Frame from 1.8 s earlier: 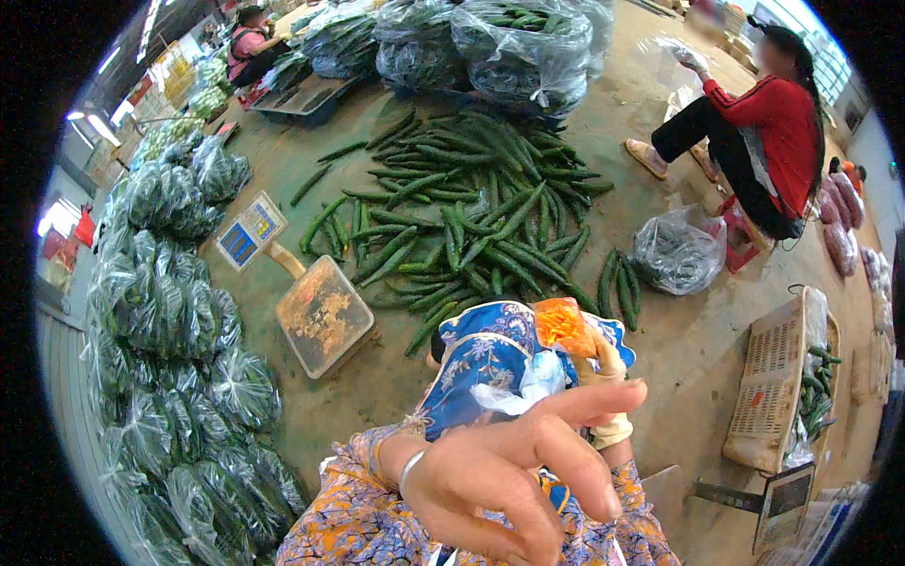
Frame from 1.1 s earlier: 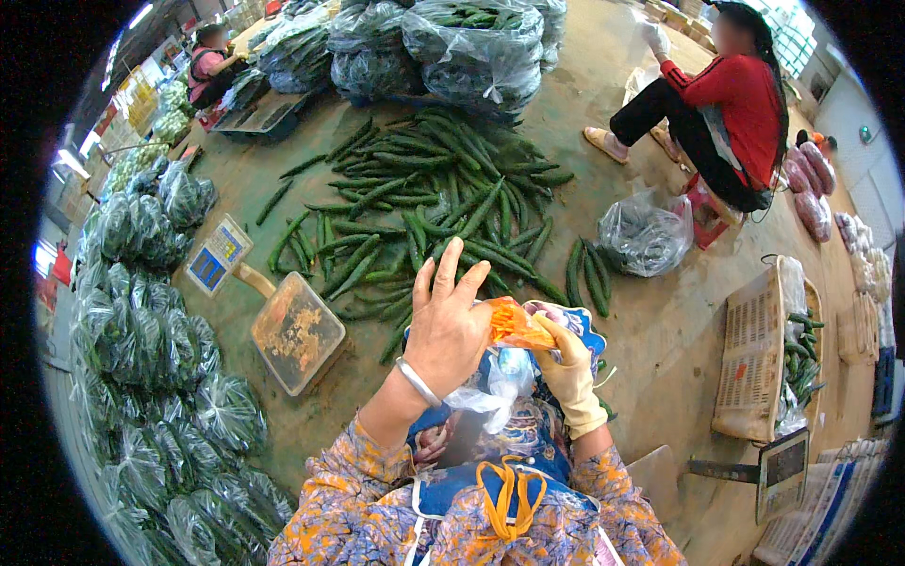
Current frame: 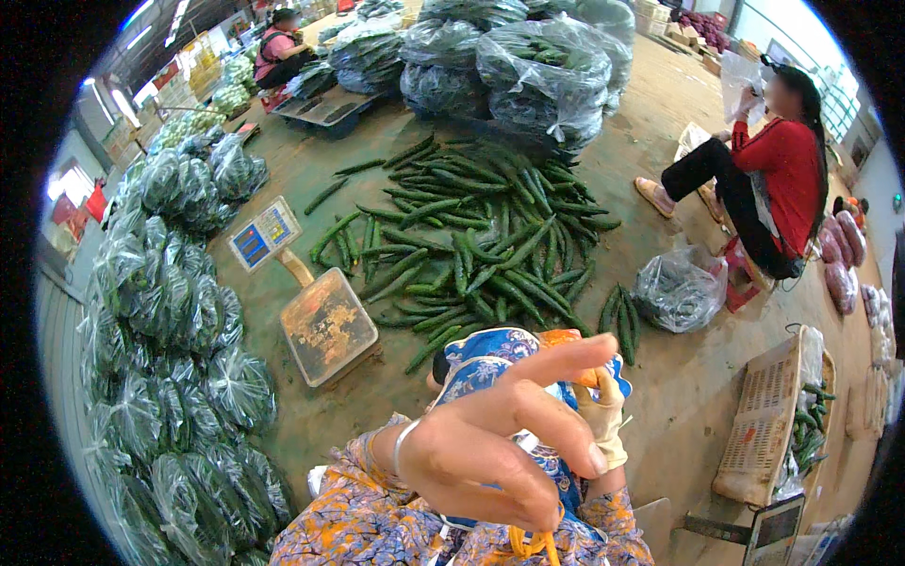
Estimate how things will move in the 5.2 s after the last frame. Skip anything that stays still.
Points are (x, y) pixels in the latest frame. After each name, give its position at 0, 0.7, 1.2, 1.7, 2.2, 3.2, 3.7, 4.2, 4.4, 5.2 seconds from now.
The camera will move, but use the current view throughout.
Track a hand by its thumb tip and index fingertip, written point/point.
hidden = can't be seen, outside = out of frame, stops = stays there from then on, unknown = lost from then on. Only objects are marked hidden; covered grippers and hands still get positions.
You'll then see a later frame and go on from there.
clear packet of orange snack strips: (563, 342) (610, 344) (631, 362) (638, 378) (638, 374) (546, 354) (529, 379) (543, 352) (529, 351) (526, 351)
left hand: (541, 529)/(530, 518) (530, 336)/(539, 319) (558, 429)/(559, 391) (550, 431)/(557, 397) (540, 428)/(544, 401) (532, 362)/(538, 342) (530, 356)/(529, 341) (507, 352)/(506, 349) (519, 367)/(516, 362) (501, 366)/(499, 360)
right hand: (572, 382)/(583, 359) (601, 375)/(615, 357) (618, 389)/(632, 374) (626, 408)/(640, 391) (624, 408)/(637, 390) (546, 370)/(549, 351) (532, 375)/(543, 343) (540, 363)/(559, 334) stops

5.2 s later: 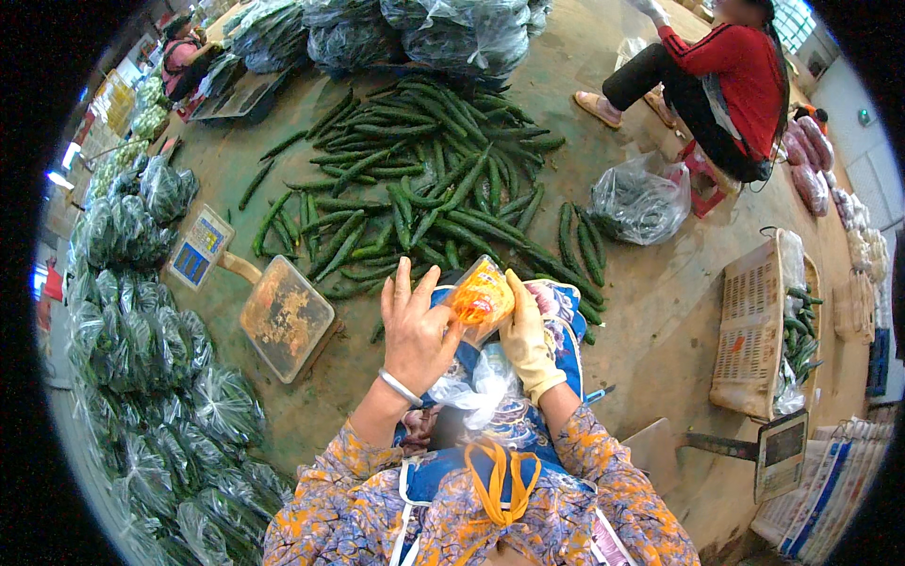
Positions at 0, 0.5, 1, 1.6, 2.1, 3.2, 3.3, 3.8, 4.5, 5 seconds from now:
left hand: (453, 324)/(449, 318) (445, 334)/(443, 332) (491, 513)/(500, 487) (475, 380)/(478, 356) (493, 367)/(502, 332) (463, 305)/(466, 297) (459, 307)/(463, 299) (466, 309)/(466, 295) (449, 312)/(448, 307) outside

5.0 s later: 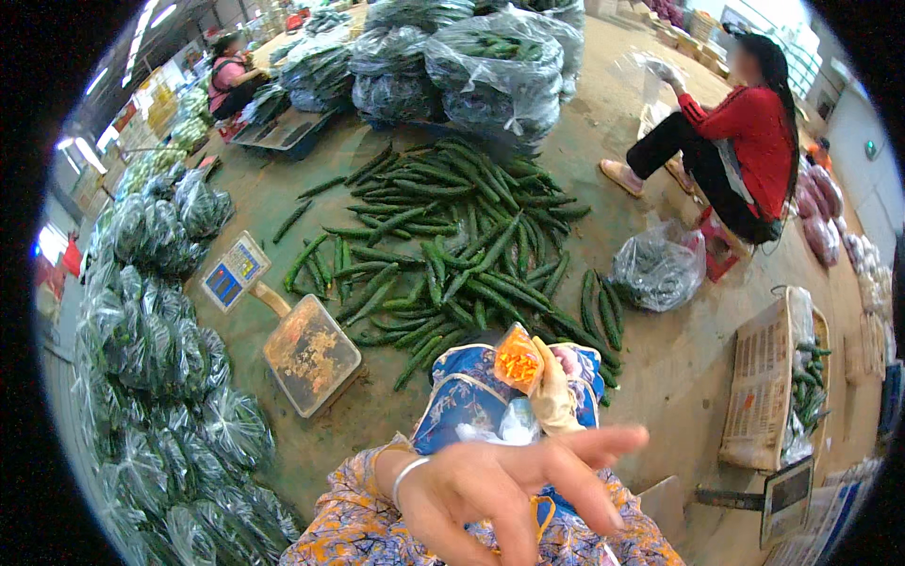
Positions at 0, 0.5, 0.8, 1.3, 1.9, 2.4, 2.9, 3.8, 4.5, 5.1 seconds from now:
orange snack strip: hidden hidden hidden hidden hidden (492, 374) (497, 392) hidden hidden hidden
left hand: outside (492, 380)/(497, 370) (503, 376)/(504, 365) (509, 378)/(498, 372) (514, 374)/(506, 371) (486, 369)/(486, 367) (467, 391)/(463, 388) outside outside (428, 329)/(486, 295)

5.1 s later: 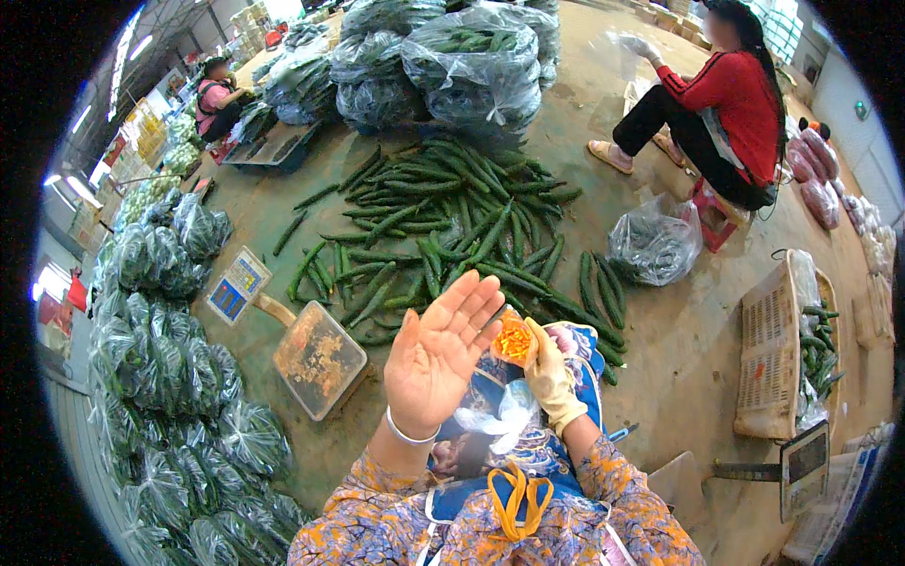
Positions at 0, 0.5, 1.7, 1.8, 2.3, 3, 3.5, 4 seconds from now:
clear packet of orange snack strips: (512, 337) (508, 336) (506, 340) (509, 338) (523, 337) (512, 321) (537, 299) (537, 312)
orange snack strip: hidden hidden (516, 516) (502, 547) hidden hidden hidden hidden
left hand: (411, 310)/(469, 275) (497, 345)/(501, 331) (490, 487)/(479, 476) (491, 529)/(483, 519) (474, 519)/(523, 476) (537, 347)/(500, 272) (511, 330)/(508, 281) (458, 298)/(498, 283)
right hand: (529, 348)/(529, 321) (523, 350)/(526, 322) (523, 350)/(525, 323) (524, 351)/(526, 325) (526, 349)/(530, 324) (518, 344)/(528, 290) (556, 322)/(548, 304) (558, 328)/(566, 306)

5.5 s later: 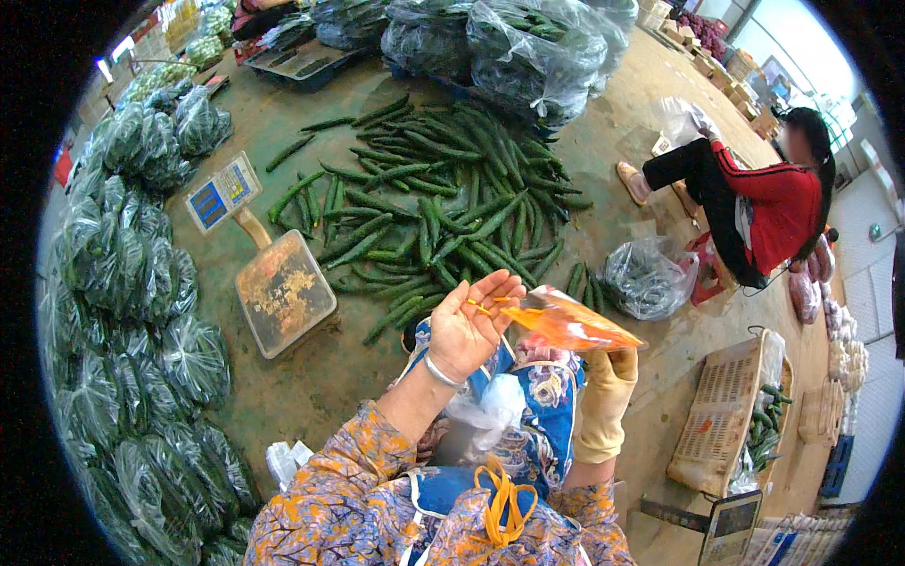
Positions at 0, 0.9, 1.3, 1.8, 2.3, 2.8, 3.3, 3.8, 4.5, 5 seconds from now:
clear packet of orange snack strips: (570, 323) (617, 336) (598, 318) (605, 316) (590, 315) (586, 319) (581, 318) (564, 315) (550, 312) (539, 316)
small orange snack pieces: (484, 307) (537, 322) hidden hidden hidden hidden hidden hidden hidden hidden
left hand: (460, 279)/(499, 271) (527, 239)/(622, 252) outside/(821, 537) unknown
right hand: (591, 348)/(601, 331) (617, 351)/(619, 336) (611, 346)/(617, 334) (612, 341)/(618, 332) (602, 341)/(607, 333) (599, 346)/(604, 337) (595, 343)/(598, 333) (579, 339)/(582, 328) (566, 332)/(569, 321) (554, 338)/(554, 327)

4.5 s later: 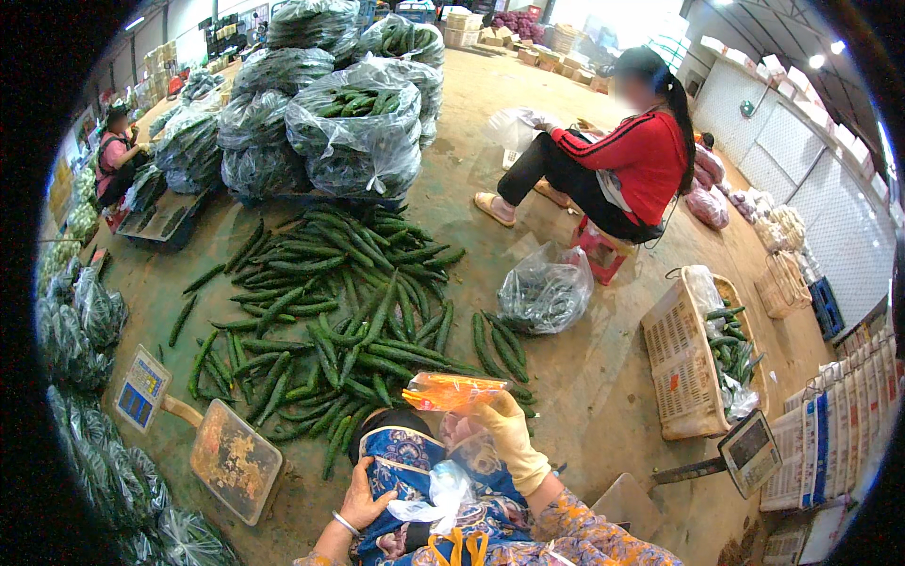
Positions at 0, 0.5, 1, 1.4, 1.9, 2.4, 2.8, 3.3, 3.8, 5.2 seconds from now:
clear packet of orange snack strips: (454, 392) (448, 398) (449, 398) (449, 399) (448, 399) (453, 395) (441, 393) (441, 410) (441, 417) (443, 408)
right hand: (477, 403)/(476, 390) (471, 410)/(467, 399) (471, 411)/(467, 401) (472, 410)/(469, 404) (469, 410)/(466, 404) (474, 409)/(469, 399) (465, 411)/(461, 396) (464, 422)/(453, 403) (453, 427)/(446, 407) (448, 425)/(447, 410)

